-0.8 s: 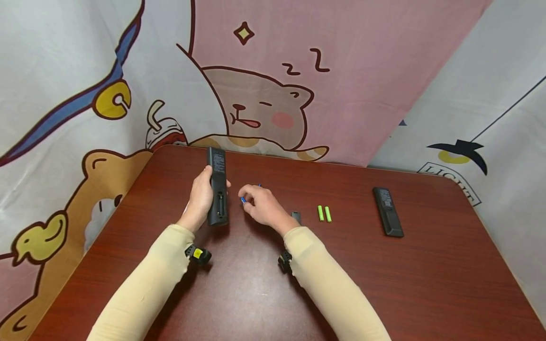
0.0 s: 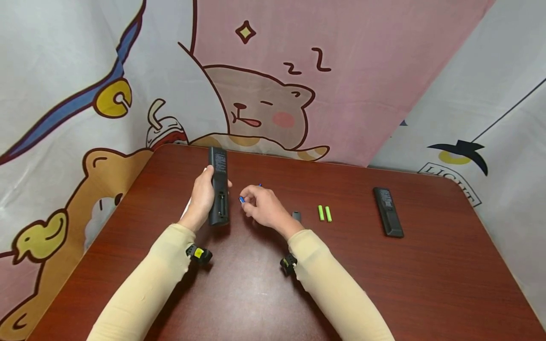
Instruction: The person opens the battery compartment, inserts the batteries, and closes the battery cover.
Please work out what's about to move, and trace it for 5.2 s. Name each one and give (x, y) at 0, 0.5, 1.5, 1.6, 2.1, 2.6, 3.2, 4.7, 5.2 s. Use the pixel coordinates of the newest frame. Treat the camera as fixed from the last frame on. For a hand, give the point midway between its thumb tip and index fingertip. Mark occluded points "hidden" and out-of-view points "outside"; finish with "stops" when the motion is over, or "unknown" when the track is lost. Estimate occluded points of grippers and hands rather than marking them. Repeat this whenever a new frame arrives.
blue battery: (241, 200) (234, 202) (227, 204) stops
right hand: (247, 202) (241, 204) (235, 208) (234, 208) (232, 211) (233, 213) (236, 213) (239, 212) (245, 204)

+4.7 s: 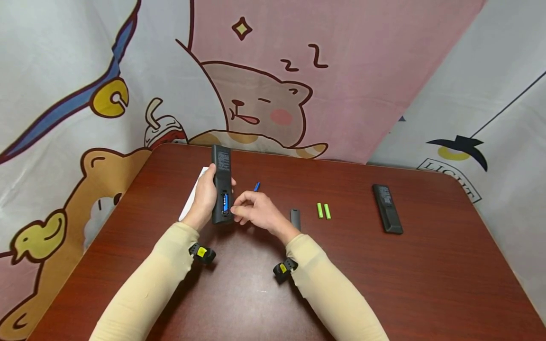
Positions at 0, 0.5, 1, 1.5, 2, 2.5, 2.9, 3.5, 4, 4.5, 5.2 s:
right hand: (238, 210) (244, 203) (251, 198) (258, 196) (266, 195) (263, 193) (259, 193) (264, 198) (265, 197) (267, 195) (265, 190)

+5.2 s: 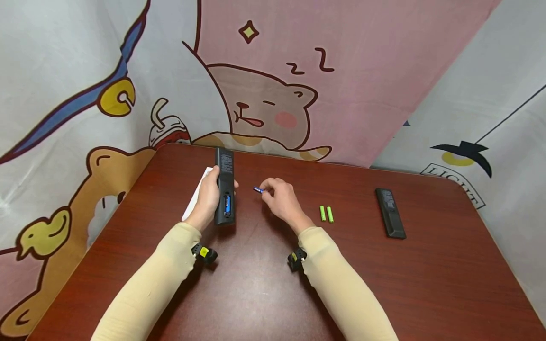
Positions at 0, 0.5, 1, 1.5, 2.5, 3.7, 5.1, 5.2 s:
blue battery: (258, 190) (254, 190) (247, 193) (239, 199) (237, 199) stops
right hand: (268, 192) (264, 188) (256, 190) (247, 195) (240, 198) (237, 201) (241, 200) (243, 200)

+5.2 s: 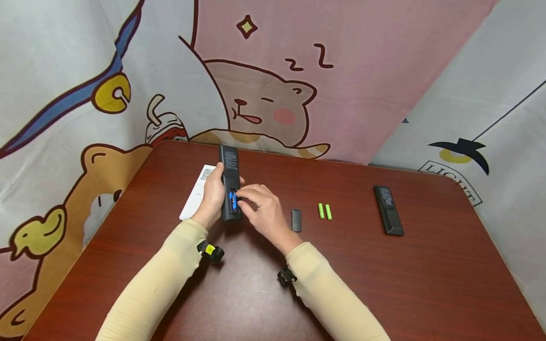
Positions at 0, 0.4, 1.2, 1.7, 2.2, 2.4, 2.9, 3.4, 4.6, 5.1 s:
right hand: (242, 198) (251, 196) (268, 198) (282, 199) (291, 201) (294, 204) (300, 209) (301, 212) (300, 211) (299, 207)

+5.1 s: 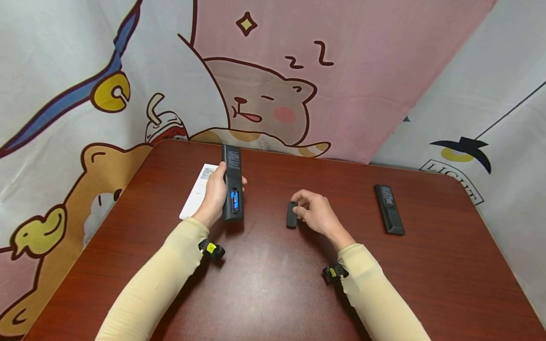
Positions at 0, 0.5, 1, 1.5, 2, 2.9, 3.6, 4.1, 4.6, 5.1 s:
long black remote control: (233, 183) (233, 184) (233, 184) (234, 185) (237, 185) (242, 185) (244, 186) stops
black battery cover: (292, 214) (288, 211) (286, 210) (283, 209) (276, 206) (260, 203) (250, 204) stops
left hand: (235, 162) (236, 163) (236, 164) (238, 164) (240, 164) (246, 169) (248, 172) stops
right hand: (299, 206) (296, 204) (294, 203) (291, 202) (284, 199) (268, 195) (260, 195) stops

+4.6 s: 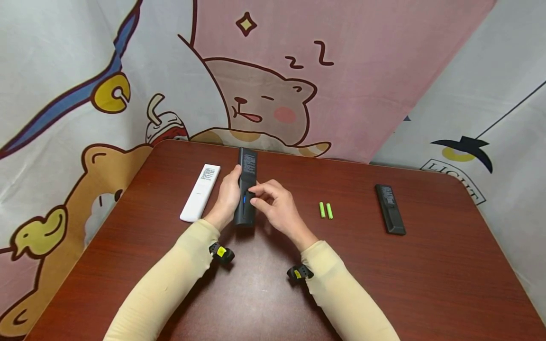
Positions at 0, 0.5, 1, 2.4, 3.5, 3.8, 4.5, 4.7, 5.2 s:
long black remote control: (247, 187) (247, 186) (247, 187) (247, 195) (244, 198) (243, 198) (242, 200) stops
black battery cover: (248, 204) (247, 203) (246, 203) (245, 213) (242, 214) (241, 214) (241, 215) (239, 216) (237, 217)
left hand: (252, 173) (252, 173) (253, 173) (254, 177) (249, 181) (248, 180) (246, 183) (246, 185) (244, 188)
right hand: (256, 196) (257, 196) (256, 198) (273, 200) (336, 201) (353, 200) (387, 201) (395, 203) (400, 209)

